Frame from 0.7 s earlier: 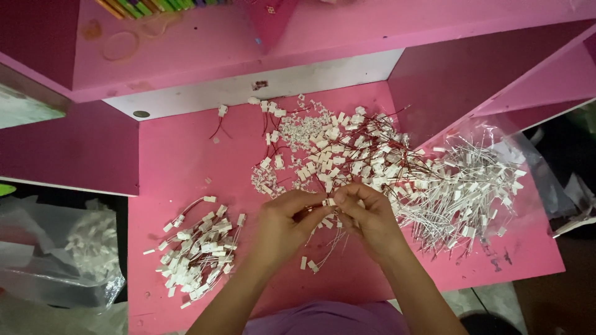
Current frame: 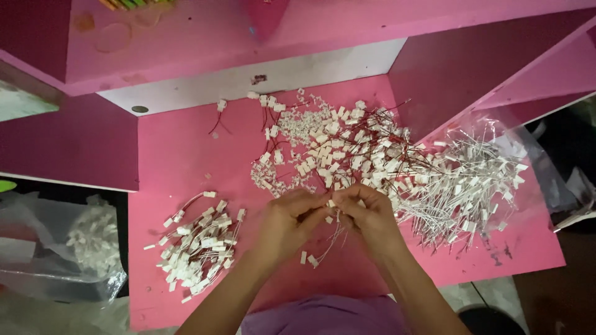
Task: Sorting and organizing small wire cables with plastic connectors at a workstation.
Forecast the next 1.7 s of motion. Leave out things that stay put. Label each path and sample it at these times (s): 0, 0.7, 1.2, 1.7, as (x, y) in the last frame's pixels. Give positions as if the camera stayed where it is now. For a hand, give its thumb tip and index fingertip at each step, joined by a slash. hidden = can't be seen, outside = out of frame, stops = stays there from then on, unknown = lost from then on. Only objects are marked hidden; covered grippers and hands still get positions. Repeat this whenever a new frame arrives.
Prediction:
white wire cable with white connector: (335, 228) (338, 237) (318, 214) (320, 224)
red wire cable with white connector: hidden hidden (349, 258) (333, 285)
left hand: (326, 213)/(327, 200) (317, 251)/(315, 242) (307, 215)/(304, 212) (298, 199)/(298, 201)
right hand: (338, 198)/(335, 202) (358, 196)/(356, 208) (338, 231)/(332, 218) (333, 235)/(322, 226)

